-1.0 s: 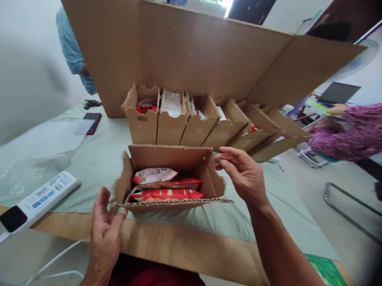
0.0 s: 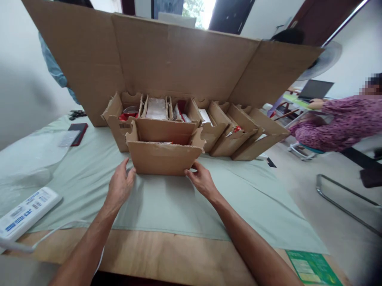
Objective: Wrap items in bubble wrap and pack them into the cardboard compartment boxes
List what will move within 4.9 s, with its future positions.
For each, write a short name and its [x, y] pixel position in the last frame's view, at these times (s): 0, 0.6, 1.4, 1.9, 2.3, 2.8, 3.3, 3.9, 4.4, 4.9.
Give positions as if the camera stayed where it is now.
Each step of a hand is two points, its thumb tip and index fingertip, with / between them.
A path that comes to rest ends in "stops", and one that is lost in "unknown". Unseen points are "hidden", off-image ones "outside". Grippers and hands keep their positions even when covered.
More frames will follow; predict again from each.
clear bubble wrap sheet: hidden hidden [131, 195] [210, 233] [170, 214] [172, 212] [166, 224] [167, 215] [166, 213] [164, 213]
left hand: [134, 167]/[131, 159] [139, 215]/[143, 201] [129, 221]/[133, 198] [194, 224]/[194, 210] [140, 207]/[136, 202] [140, 197]/[136, 197] [138, 198]/[132, 185] [129, 193]/[119, 173] [144, 211]/[143, 192] [147, 220]/[147, 200]
right hand: [187, 170]/[186, 162] [92, 171]/[84, 172] [156, 191]/[149, 184] [238, 247]/[234, 246] [210, 219]/[202, 213] [161, 197]/[158, 200] [181, 228]/[174, 224] [214, 196]/[216, 184] [187, 209]/[187, 190] [202, 218]/[198, 202]

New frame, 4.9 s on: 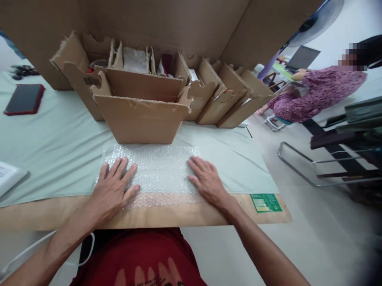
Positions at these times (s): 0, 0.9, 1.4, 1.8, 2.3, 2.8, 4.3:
clear bubble wrap sheet: [152, 176] [150, 174] [154, 169] [151, 172] [130, 181] [116, 179] [110, 166]
left hand: [136, 183]/[135, 167] [110, 185]/[112, 184] [104, 166]/[99, 157] [105, 172]/[96, 171] [88, 141]/[76, 137] [108, 203]/[120, 178] [102, 182]/[104, 175]
right hand: [188, 177]/[185, 164] [199, 210]/[192, 188] [198, 168]/[198, 162] [195, 164]/[197, 159] [167, 204]/[160, 178] [141, 185]/[137, 184] [124, 177]/[120, 170]

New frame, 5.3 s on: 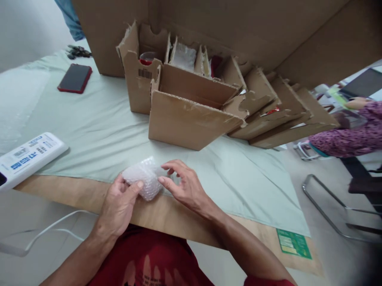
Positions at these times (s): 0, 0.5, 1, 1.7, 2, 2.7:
cardboard box with red snack packets: [191, 111] [191, 111] [191, 111] [196, 109] [199, 104] [194, 114]
clear bubble wrap sheet: [144, 177] [167, 188] [323, 55] [204, 114] [208, 112] [214, 113]
left hand: [146, 179]/[141, 168] [162, 194]/[168, 184] [182, 115]/[190, 96] [174, 131]/[185, 128] [175, 131]/[178, 99] [171, 118]/[165, 103]
right hand: [159, 177]/[159, 169] [174, 186]/[174, 182] [311, 80]/[314, 76] [208, 114]/[206, 117] [216, 109]/[214, 110] [218, 137]/[223, 116]

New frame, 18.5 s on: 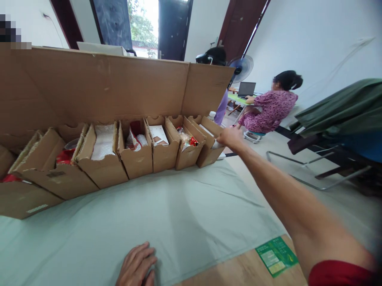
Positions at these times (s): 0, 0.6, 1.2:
loosely folded bubble wrap piece: [210, 135] [154, 247] [131, 244]
white folded wrap bundle: hidden [202, 129] [205, 99]
left hand: [145, 265]/[154, 258] [152, 242]/[155, 239] [114, 239]/[124, 229]
right hand: [225, 132]/[224, 135] [192, 150]/[188, 154] [204, 114]/[199, 113]

